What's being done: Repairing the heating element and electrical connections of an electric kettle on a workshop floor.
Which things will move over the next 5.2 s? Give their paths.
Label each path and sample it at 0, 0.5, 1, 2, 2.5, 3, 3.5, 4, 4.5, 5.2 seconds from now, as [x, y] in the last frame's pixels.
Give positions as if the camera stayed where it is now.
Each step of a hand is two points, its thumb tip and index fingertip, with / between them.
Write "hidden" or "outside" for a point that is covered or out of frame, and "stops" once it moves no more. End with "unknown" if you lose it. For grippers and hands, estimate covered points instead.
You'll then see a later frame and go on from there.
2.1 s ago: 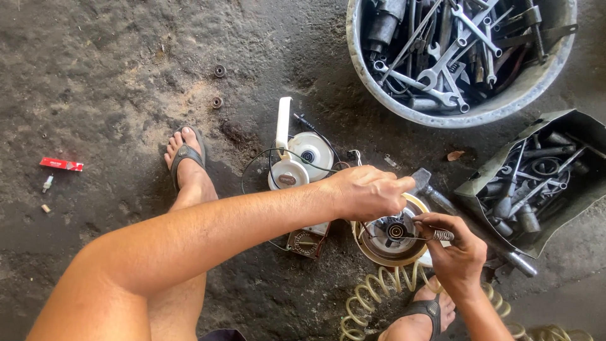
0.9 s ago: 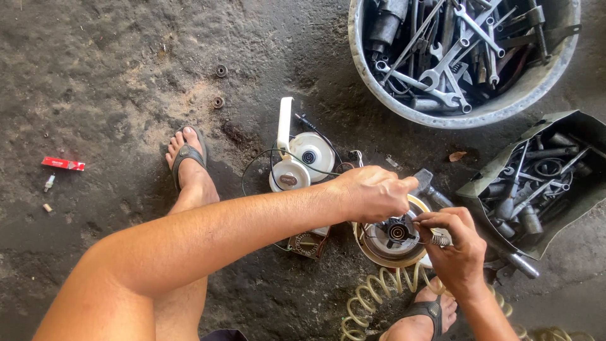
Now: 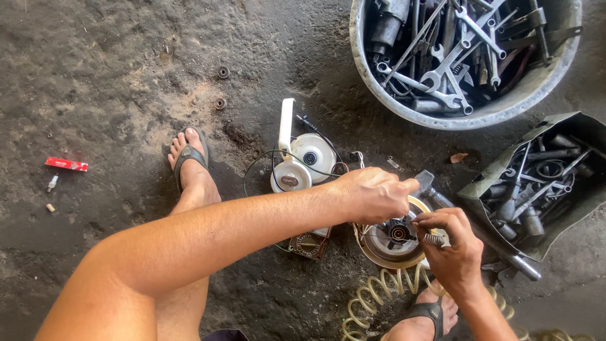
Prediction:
small dark pliers: [409, 217] [409, 215] [368, 131] [351, 150] [368, 159] [389, 199] [397, 206] hidden hidden hidden
left hand: [389, 204]/[387, 200] [387, 205]/[387, 203] [367, 138]/[366, 126] [352, 159]/[351, 146] [363, 170]/[379, 157] [380, 207]/[388, 198] [389, 201]/[389, 201] [388, 202]/[386, 202] [376, 202]/[382, 202] [375, 207]/[383, 206]

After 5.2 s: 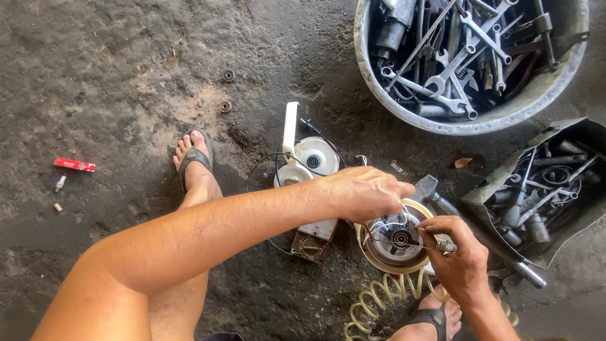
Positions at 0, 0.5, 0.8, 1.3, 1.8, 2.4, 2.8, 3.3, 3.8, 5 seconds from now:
small dark pliers: hidden hidden hidden hidden hidden hidden hidden [380, 155] [352, 156] [349, 150]
left hand: [378, 212]/[386, 212] [384, 208]/[393, 203] [386, 208]/[393, 201] [386, 211]/[390, 206] [385, 210]/[393, 206] [382, 212]/[390, 206] [383, 213]/[391, 206] [374, 163]/[374, 148] [350, 167]/[351, 151] [353, 157]/[355, 141]

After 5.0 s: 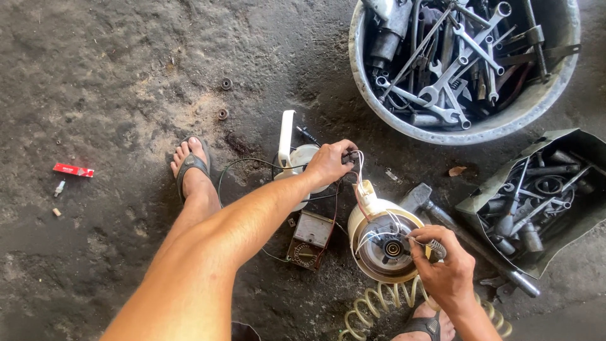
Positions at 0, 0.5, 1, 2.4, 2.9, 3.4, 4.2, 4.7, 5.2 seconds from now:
metal coil spring with wire: [437, 249] [436, 247] [440, 244] [432, 243] [431, 240] [433, 238] [433, 237] [435, 235] [430, 241]
small dark pliers: [348, 157] [347, 157] [350, 167] [361, 232] [373, 242] [376, 236] stops
left hand: [353, 165]/[355, 149] [351, 166]/[350, 143] [343, 175]/[357, 157] [347, 236]/[358, 225] [351, 254]/[349, 247] [356, 243]/[348, 242] [361, 243]/[354, 239] stops

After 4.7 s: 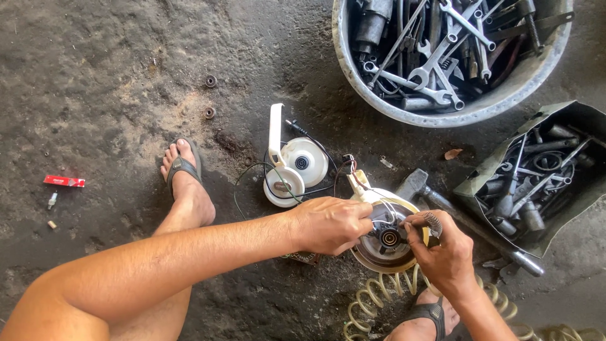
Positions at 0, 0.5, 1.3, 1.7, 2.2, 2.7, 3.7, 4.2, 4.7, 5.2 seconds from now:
small dark pliers: [375, 225] [374, 227] [372, 225] [369, 225] [365, 182] [368, 179] [368, 177] [369, 176] [371, 176] [376, 178]
left hand: [356, 240]/[355, 229] [357, 235]/[353, 230] [353, 232]/[346, 229] [355, 235]/[351, 224] [358, 217]/[356, 214] [358, 206]/[360, 200] [360, 209]/[356, 206] [362, 207]/[356, 206] [366, 207]/[362, 205] [377, 206]/[370, 203]

